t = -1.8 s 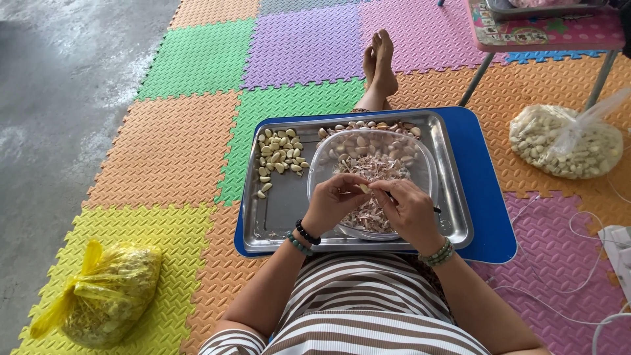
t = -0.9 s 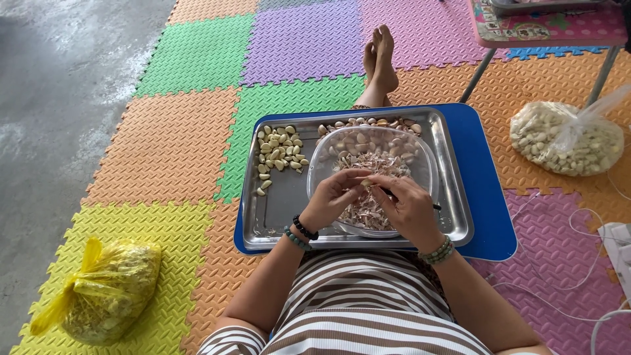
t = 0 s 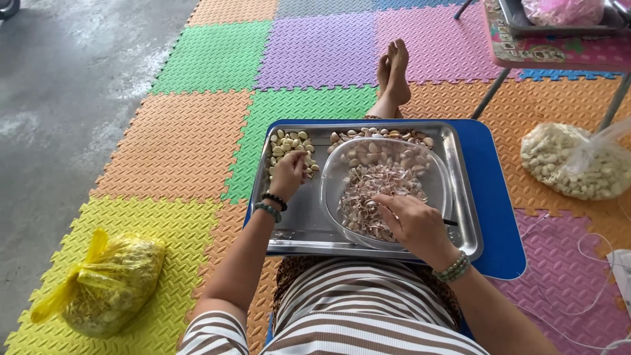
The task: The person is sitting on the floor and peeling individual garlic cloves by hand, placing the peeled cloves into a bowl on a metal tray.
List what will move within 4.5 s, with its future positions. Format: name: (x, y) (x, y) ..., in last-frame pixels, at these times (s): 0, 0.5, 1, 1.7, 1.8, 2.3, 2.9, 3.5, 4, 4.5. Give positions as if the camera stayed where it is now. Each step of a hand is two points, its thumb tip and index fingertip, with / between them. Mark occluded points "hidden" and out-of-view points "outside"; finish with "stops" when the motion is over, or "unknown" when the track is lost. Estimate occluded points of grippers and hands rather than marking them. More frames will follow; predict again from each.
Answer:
small black-handled knife: (449, 222) (453, 229) (455, 229) (455, 205) (453, 204) (453, 212) (447, 208) stops
pale garlic clove: (301, 160) hidden hidden (296, 181) stops
garlic clove: hidden hidden hidden (357, 149) (369, 158) (372, 180) (375, 190) (374, 194) (372, 194) (378, 192)
left hand: (302, 157)/(307, 155) (309, 158)/(312, 152) (329, 173)/(329, 166) (352, 159)/(359, 151) (367, 168)/(369, 156) (375, 188)/(371, 181) (375, 195)/(371, 188) (378, 200)/(370, 193) stops
right hand: (380, 206)/(374, 199) (385, 212)/(379, 203) (384, 211)/(380, 205) (391, 186)/(384, 174) (390, 184)/(383, 173) (387, 187)/(383, 181) (379, 196)/(376, 190) (380, 196)/(376, 192) (380, 197)/(377, 193) (384, 191)/(381, 189)

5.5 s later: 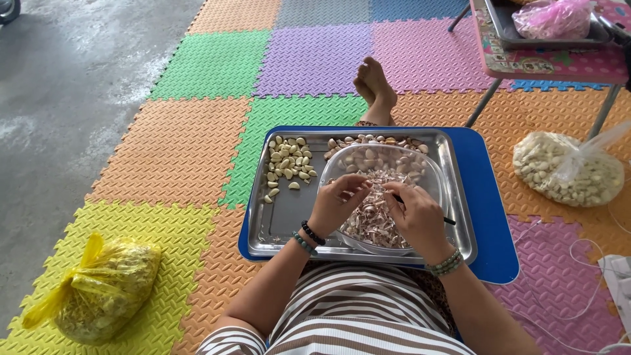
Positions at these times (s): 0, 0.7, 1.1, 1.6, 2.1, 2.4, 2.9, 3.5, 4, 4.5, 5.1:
garlic clove: (367, 184) (373, 197) (375, 197) (376, 198) (374, 191) (367, 187) (372, 187) (375, 194) stops
left hand: (368, 191)/(366, 179) (376, 203)/(374, 194) (375, 205)/(373, 196) (376, 206)/(373, 197) (375, 199)/(372, 188) (369, 193)/(367, 183) (372, 194)/(371, 180) (377, 199)/(375, 188) (377, 202)/(374, 195) stops

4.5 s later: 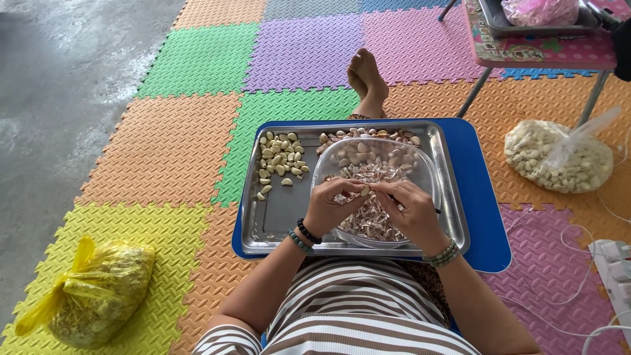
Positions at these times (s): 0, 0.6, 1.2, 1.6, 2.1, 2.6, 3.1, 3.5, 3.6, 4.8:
right hand: (376, 193)/(372, 188) (377, 193)/(372, 188) (376, 189)/(373, 184) (375, 194)/(371, 188) (377, 195)/(372, 188) (376, 196)/(371, 191) (382, 190)/(376, 186) (389, 183)/(384, 180) (383, 188)/(378, 183) (379, 194)/(374, 191)

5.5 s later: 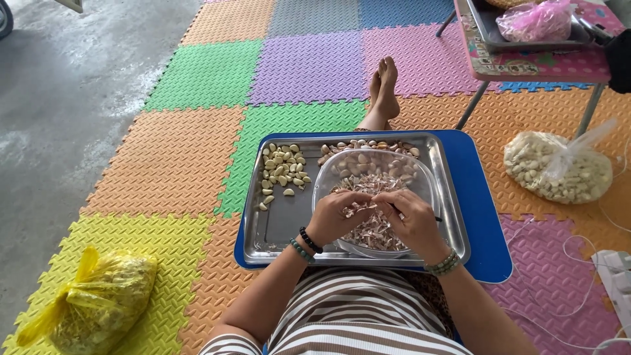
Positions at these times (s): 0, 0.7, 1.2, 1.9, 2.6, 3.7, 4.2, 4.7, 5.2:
garlic clove: (372, 201) (372, 200) (357, 189) (366, 198) stops
left hand: (370, 210)/(372, 199) (370, 204)/(373, 197) (359, 193)/(359, 185) (365, 202)/(361, 196) (366, 206)/(362, 200) (365, 205)/(362, 197) (367, 207)/(360, 203) stops

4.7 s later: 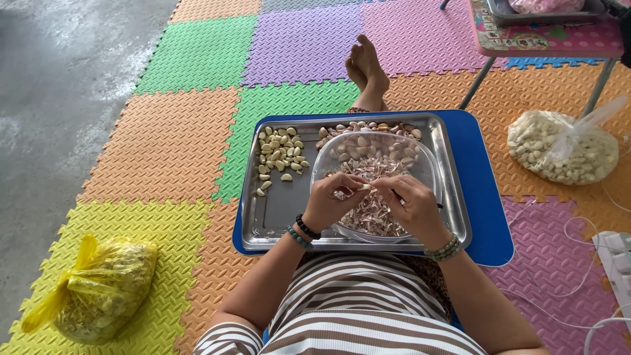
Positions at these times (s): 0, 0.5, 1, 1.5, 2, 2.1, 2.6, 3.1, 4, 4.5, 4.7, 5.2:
left hand: (367, 191)/(361, 188) (367, 191)/(362, 188) (368, 191)/(363, 188) (364, 186)/(364, 177) (364, 185)/(370, 175) (365, 185)/(371, 174) (368, 190)/(368, 180) stops

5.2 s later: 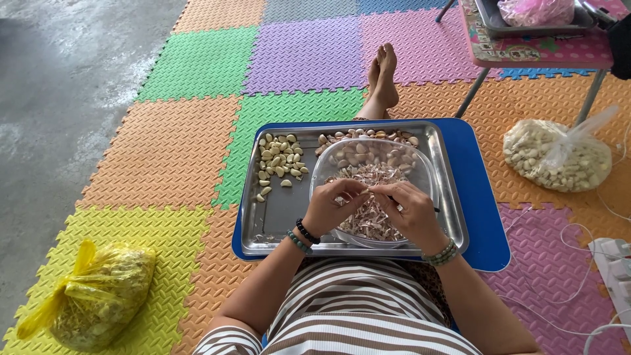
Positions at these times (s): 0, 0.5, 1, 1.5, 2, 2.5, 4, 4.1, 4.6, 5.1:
left hand: (368, 196)/(365, 187) (366, 193)/(364, 187) (367, 195)/(364, 185) (367, 195)/(366, 186) (366, 195)/(365, 187) (366, 196)/(365, 186) (368, 193)/(366, 183) (368, 192)/(367, 181) (364, 189)/(362, 176) (368, 185)/(369, 175)
right hand: (375, 195)/(371, 192) (377, 192)/(374, 187) (377, 195)/(371, 190) (378, 192)/(372, 188) (374, 196)/(371, 191) (376, 194)/(372, 190) (376, 195)/(370, 191) (377, 194)/(372, 191) (373, 190)/(369, 182) (383, 190)/(380, 181)

